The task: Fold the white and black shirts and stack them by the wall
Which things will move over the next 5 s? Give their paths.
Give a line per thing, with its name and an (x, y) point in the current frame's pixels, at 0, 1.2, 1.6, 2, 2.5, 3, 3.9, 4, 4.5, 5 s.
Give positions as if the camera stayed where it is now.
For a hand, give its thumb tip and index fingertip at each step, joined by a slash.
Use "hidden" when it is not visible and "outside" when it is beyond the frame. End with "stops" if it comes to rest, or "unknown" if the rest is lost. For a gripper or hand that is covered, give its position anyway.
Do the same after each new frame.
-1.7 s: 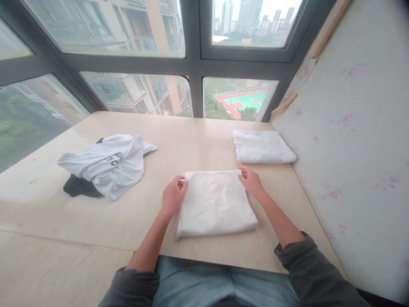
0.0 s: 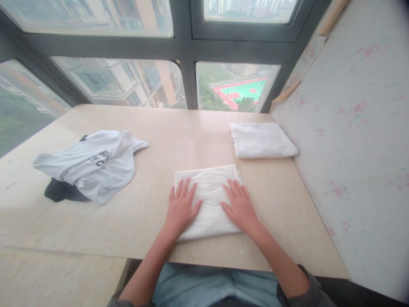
plain cream-white shirt: (209, 202) (246, 164) (259, 136) (262, 136) (264, 137) stops
white sleeveless shirt with black lettering: (95, 163) (95, 163) (95, 163) (95, 163) (95, 163) (95, 163) (116, 155) (132, 152) (189, 177) (187, 183)
left hand: (200, 202)/(197, 186) (217, 155)/(208, 145) unknown
right hand: (223, 204)/(222, 188) (279, 145)/(272, 139) (288, 131)/(288, 128) (297, 135)/(293, 132) (249, 157)/(253, 143) (243, 168)/(243, 158) (240, 180)/(237, 173) stops

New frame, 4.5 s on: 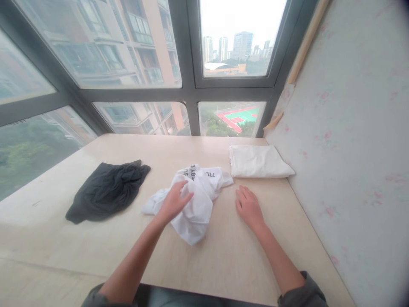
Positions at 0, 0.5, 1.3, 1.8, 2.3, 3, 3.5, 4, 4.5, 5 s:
white sleeveless shirt with black lettering: (192, 198) (190, 203) (189, 205) (189, 205) (204, 212) (205, 216) (202, 220) (205, 224) stops
left hand: (193, 192)/(190, 183) (186, 217)/(184, 209) (185, 222)/(184, 215) (178, 229)/(175, 225) (230, 268)/(242, 257) (209, 276)/(226, 266) (161, 272)/(172, 252) (176, 254)/(179, 246) (174, 251)/(177, 243) (178, 256)/(174, 261)
right hand: (239, 199)/(236, 192) (239, 200)/(236, 192) (239, 199)/(237, 192) (239, 200)/(237, 192) (244, 198)/(242, 192) (240, 192)/(240, 185) (238, 197)/(230, 195) (257, 219)/(250, 215) (262, 224)/(253, 222) (251, 224)/(256, 226)

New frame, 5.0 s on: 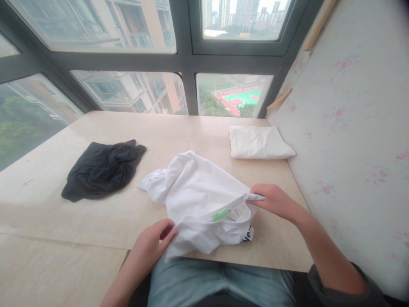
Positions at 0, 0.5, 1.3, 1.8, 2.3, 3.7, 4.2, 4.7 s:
white sleeveless shirt with black lettering: (201, 202) (201, 198) (198, 210) (194, 200) (189, 186) (189, 179) (192, 169) (194, 171)
left hand: (177, 230)/(174, 234) (159, 219)/(161, 217) (117, 192)/(116, 196) unknown
right hand: (249, 201)/(253, 202) (260, 193)/(261, 200) (286, 178)/(276, 177) unknown

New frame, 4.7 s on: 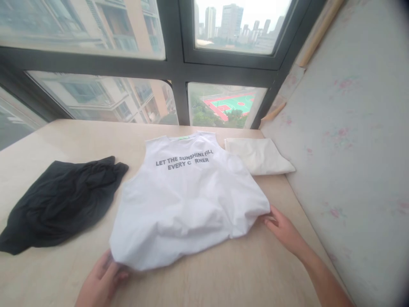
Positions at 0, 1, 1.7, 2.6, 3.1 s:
white sleeveless shirt with black lettering: (189, 198) (188, 192) (189, 187) (194, 222) (194, 226)
left hand: (123, 255)/(122, 242) (108, 233)/(97, 224) (123, 250)/(125, 237) unknown
right hand: (265, 216)/(258, 205) (265, 189)/(265, 177) (256, 213)/(247, 208) (309, 238)/(301, 227) (307, 248)/(302, 240)

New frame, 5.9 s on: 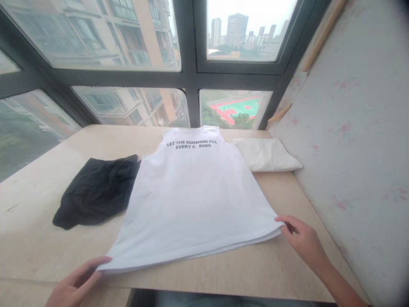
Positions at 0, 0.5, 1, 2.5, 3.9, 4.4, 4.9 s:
white sleeveless shirt with black lettering: (195, 196) (198, 213) (196, 212) (208, 212) (209, 203) (215, 203) (218, 207)
right hand: (283, 224)/(277, 221) (303, 264)/(295, 257) (254, 204)/(250, 203) (189, 162)/(187, 159) (173, 136)/(175, 130) (179, 137)/(180, 132) (213, 167)/(207, 165)

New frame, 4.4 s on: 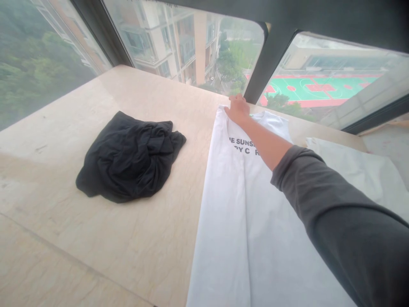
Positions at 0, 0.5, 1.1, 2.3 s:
white sleeveless shirt with black lettering: (252, 209) (265, 226) (259, 222) (263, 239)
right hand: (226, 109)/(229, 101) (290, 181)/(277, 171) outside/(353, 289) (300, 151)/(292, 144)

